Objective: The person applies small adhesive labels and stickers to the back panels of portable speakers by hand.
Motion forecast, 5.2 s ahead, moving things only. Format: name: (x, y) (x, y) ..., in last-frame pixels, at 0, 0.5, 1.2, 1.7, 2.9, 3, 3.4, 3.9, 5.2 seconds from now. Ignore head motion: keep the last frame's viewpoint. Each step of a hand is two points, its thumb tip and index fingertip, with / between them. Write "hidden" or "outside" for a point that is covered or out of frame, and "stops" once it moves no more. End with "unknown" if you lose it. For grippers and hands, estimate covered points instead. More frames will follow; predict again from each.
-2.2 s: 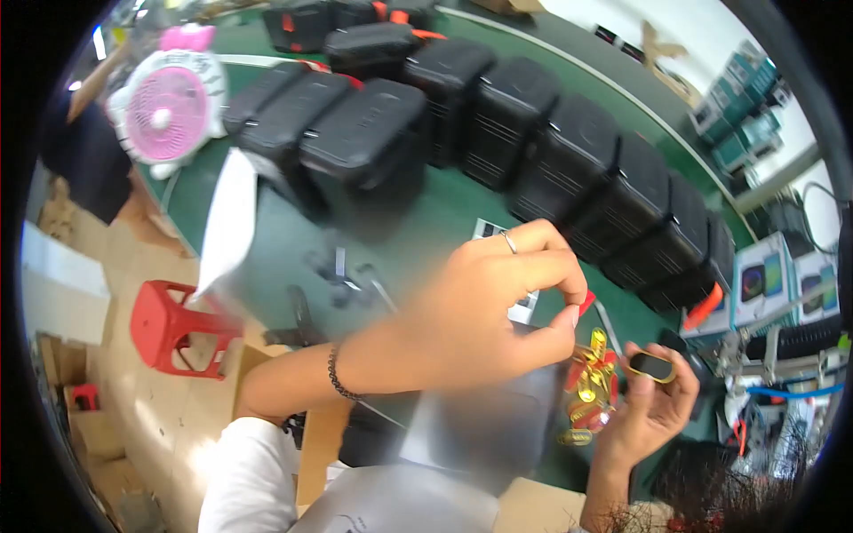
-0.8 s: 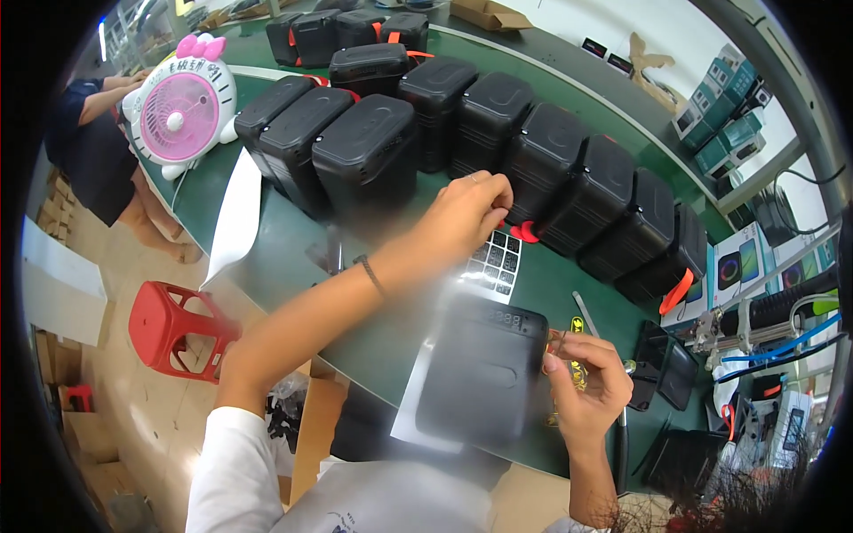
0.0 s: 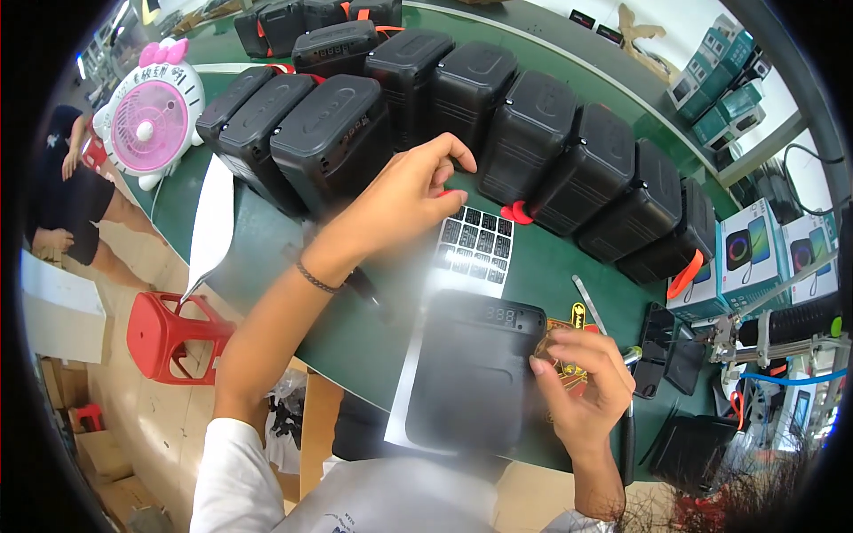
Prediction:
black portable speaker: (477, 373) (477, 373) (476, 371) (488, 371) (491, 372) (490, 373) (483, 376) (483, 377) (585, 374)
gold and black oval badge: (544, 346) (539, 352) (500, 383) (505, 396) (505, 396) (503, 393) (490, 395) (488, 403) hidden
left hand: (455, 195)/(465, 173) (454, 174)/(468, 163) (447, 367)/(456, 287) (455, 377)/(465, 296) (470, 396)/(463, 296) (469, 397)/(461, 297) (459, 397)/(449, 294) (458, 408)/(448, 302) (477, 279)/(440, 199)
right hand: (537, 365)/(555, 351) (532, 366)/(551, 351) (504, 402)/(493, 386) (507, 423)/(500, 402) (504, 422)/(501, 402) (503, 419)/(504, 397) (511, 401)/(563, 316) (508, 411)/(550, 318) (620, 448)/(605, 364)

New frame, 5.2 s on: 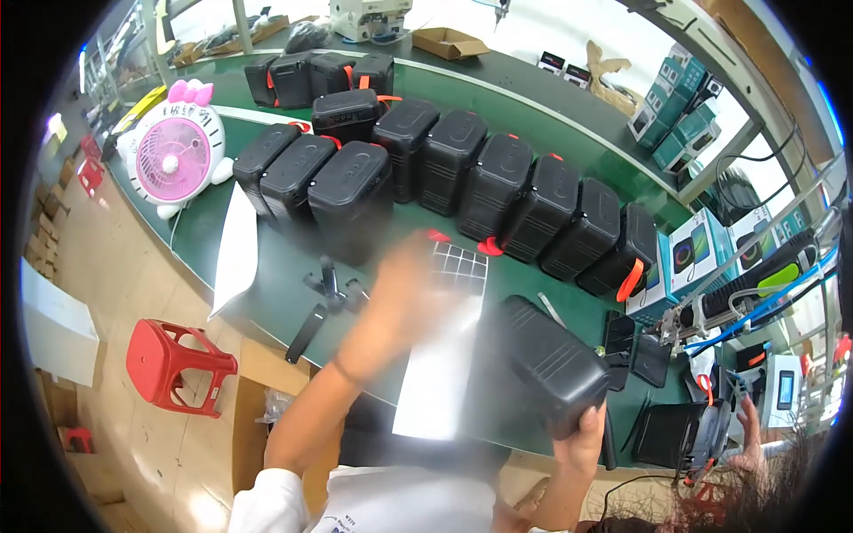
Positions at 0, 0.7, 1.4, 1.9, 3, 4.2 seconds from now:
black portable speaker: (549, 362) (488, 361) (481, 343) stops
white sheet of black labels: (444, 333) (359, 315) (402, 416) (412, 420) (399, 406) (400, 392)
small black label: hidden hidden hidden hidden (423, 407) (504, 326)
left hand: (459, 299)/(427, 237) (358, 271)/(354, 218) (405, 435)/(387, 391) (412, 438)/(397, 400) (408, 420)/(384, 379) (401, 385)/(384, 350)
right hand: (586, 416)/(570, 359) (516, 362)/(523, 332) (442, 425)/(437, 395) (444, 423)/(440, 416) (453, 409)/(442, 398) (523, 334)/(499, 316)

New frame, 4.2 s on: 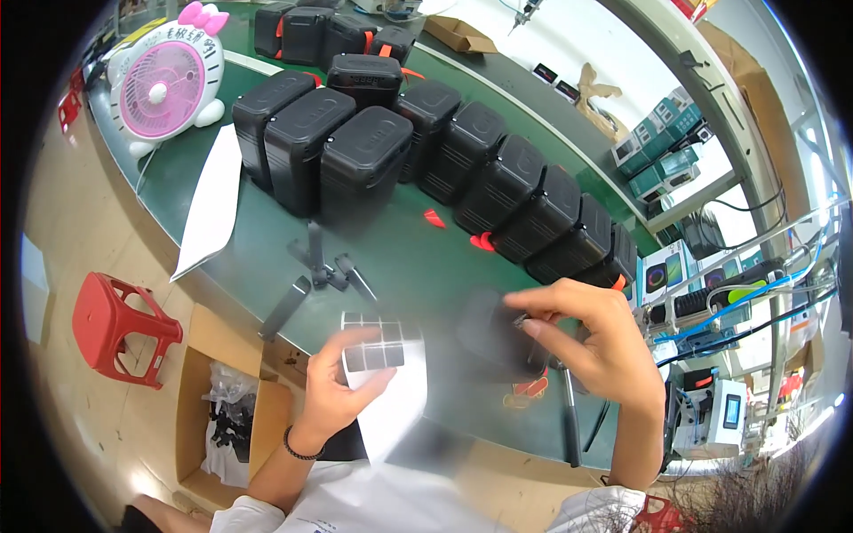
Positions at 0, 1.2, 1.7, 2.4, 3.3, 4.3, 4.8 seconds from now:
black portable speaker: (501, 336) (501, 336) (501, 336) (505, 341) (442, 377) (150, 151) (150, 151)
white sheet of black labels: (386, 380) (387, 377) (379, 379) (359, 347) (473, 288) (454, 312) (464, 320)
left hand: (387, 373)/(373, 334) (385, 370)/(371, 331) (382, 368)/(368, 330) (365, 332)/(332, 257) (428, 437)/(339, 327) (248, 228)/(224, 168) (317, 194)/(387, 161)
right hand: (537, 330)/(520, 311) (504, 337)/(519, 300) (495, 312)/(501, 280) (476, 376)/(516, 291) (498, 429)/(487, 354) (466, 378)/(501, 351) (485, 346)/(505, 304)

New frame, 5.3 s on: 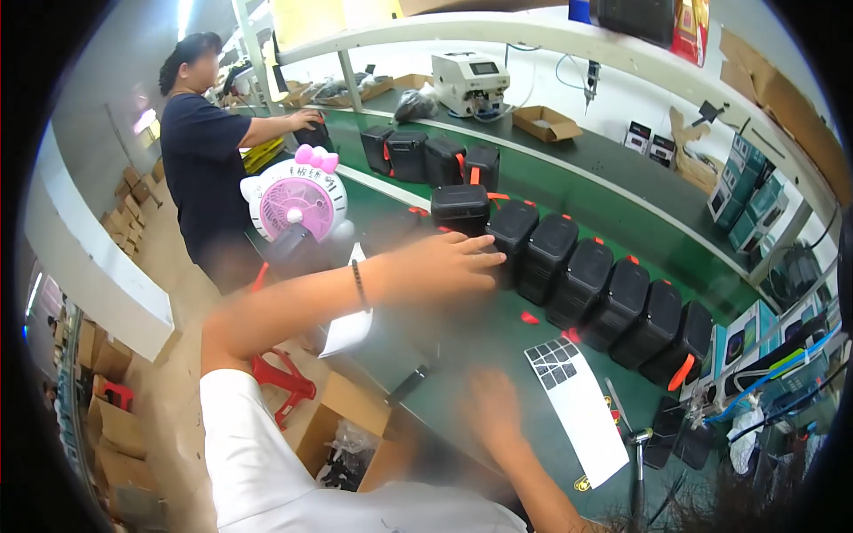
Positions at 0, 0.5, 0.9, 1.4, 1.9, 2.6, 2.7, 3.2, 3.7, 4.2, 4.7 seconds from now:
black portable speaker: (460, 280) (497, 347) (498, 450) (516, 445) (514, 438) (509, 439) (507, 439) (508, 427) (513, 434) (498, 431) (506, 443)
glossy black plastic strip: hidden (547, 429) (574, 428) (565, 411) (547, 410) (526, 395) (527, 393) (521, 388) (579, 391) (566, 411) (597, 433)
left hand: (464, 290)/(486, 279) (487, 353)/(509, 309) (528, 414)/(529, 413) (510, 397)/(523, 392) (526, 439)/(533, 414) (508, 425)/(502, 424) (506, 422)/(502, 422) (504, 416)/(519, 392) (488, 434)/(489, 390) (488, 484)/(480, 424) (512, 493)/(539, 482)
right hand: (464, 399)/(470, 375) (567, 447)/(569, 432) (580, 454)/(584, 437) (572, 439)/(575, 420) (542, 445)/(562, 433) (553, 438)/(556, 406) (552, 437)/(547, 410) (570, 435)/(557, 414) (580, 430)/(597, 406) (556, 436)/(576, 418) (597, 454)/(605, 440)

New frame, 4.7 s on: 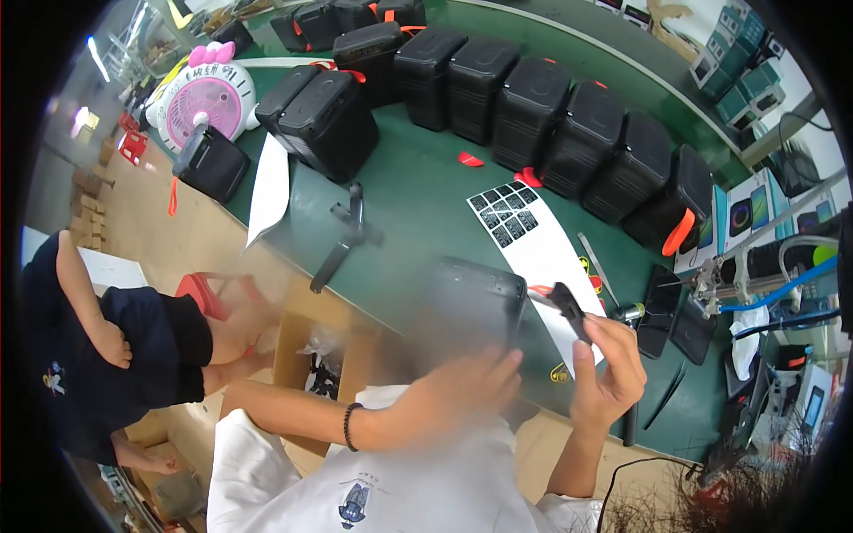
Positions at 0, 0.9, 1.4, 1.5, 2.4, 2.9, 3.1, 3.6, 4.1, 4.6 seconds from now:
black portable speaker: (460, 326) (469, 344) (474, 345) (478, 344) (472, 331) (471, 335) (469, 339) (457, 317) (466, 294) (476, 294)
glossy black plastic strip: (572, 313) (494, 293) (492, 295) (493, 298) (484, 284) (480, 290) (477, 295) (459, 263) (482, 237) (480, 245)
gold and black oval badge: hidden hidden hidden hidden hidden hidden hidden hidden (553, 398) (506, 425)
left hand: (475, 393)/(507, 377) (451, 298)/(470, 271) (452, 304)/(473, 285) (450, 314)/(469, 287) (436, 298)/(455, 298) (442, 305)/(462, 289) (437, 285)/(464, 286) (423, 312)/(413, 236) (450, 337)/(437, 258) (478, 430)/(482, 424)
right hand: (576, 342)/(585, 324) (526, 329)/(503, 302) (500, 358)/(497, 321) (492, 365)/(491, 329) (511, 326)/(510, 303) (499, 320)/(513, 296) (504, 310)/(511, 293) (533, 311)/(542, 293) (542, 417)/(553, 409) (493, 439)/(508, 411)

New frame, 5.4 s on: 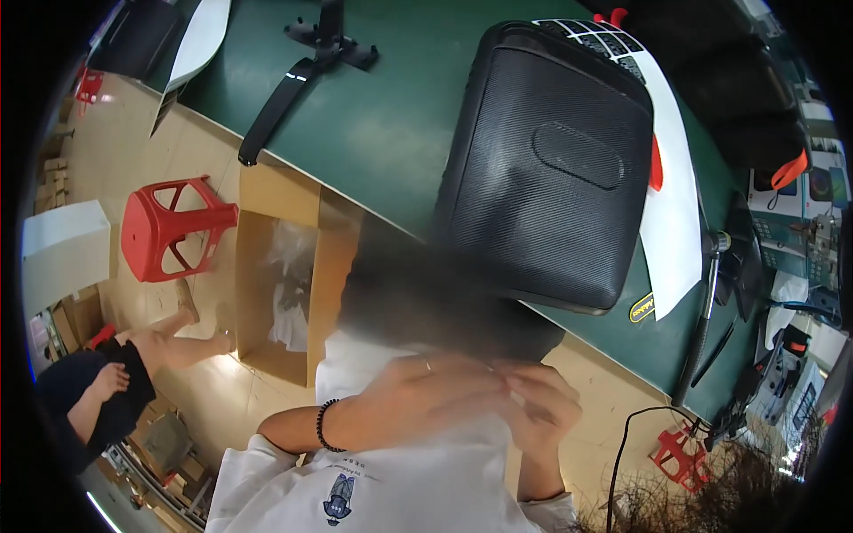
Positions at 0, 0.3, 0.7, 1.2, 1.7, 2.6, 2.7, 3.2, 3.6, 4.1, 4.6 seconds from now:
black portable speaker: (549, 167) (549, 167) (549, 167) (549, 167) (549, 167) (549, 167) (549, 167) (549, 167) (550, 192) (565, 193) (574, 200)
glossy black plastic strip: (576, 53) (576, 53) (576, 53) (576, 53) (576, 53) (576, 53) (576, 53) (576, 53) (577, 101) (588, 112) (595, 129)
gold and black oval badge: (498, 376) (496, 371) (496, 365) (499, 358) (597, 385) (655, 185) (655, 181) (660, 166) (592, 199) (587, 212) (593, 209)
left hand: (490, 406)/(499, 385) (481, 399)/(492, 381) (477, 392)/(488, 376) (474, 381)/(481, 370) (401, 100)/(402, 92) outside outside outside (494, 159)/(512, 45) (512, 174)/(533, 55) (531, 211)/(531, 71)
right hand: (488, 400)/(505, 378) (486, 392)/(498, 373) (486, 384)/(498, 366) (485, 383)/(500, 361) (588, 401)/(635, 365) (648, 225)/(677, 195) (648, 217)/(678, 187) (651, 204)/(682, 173) (609, 250)/(601, 198) (590, 253)/(583, 212) (597, 258)/(579, 209)

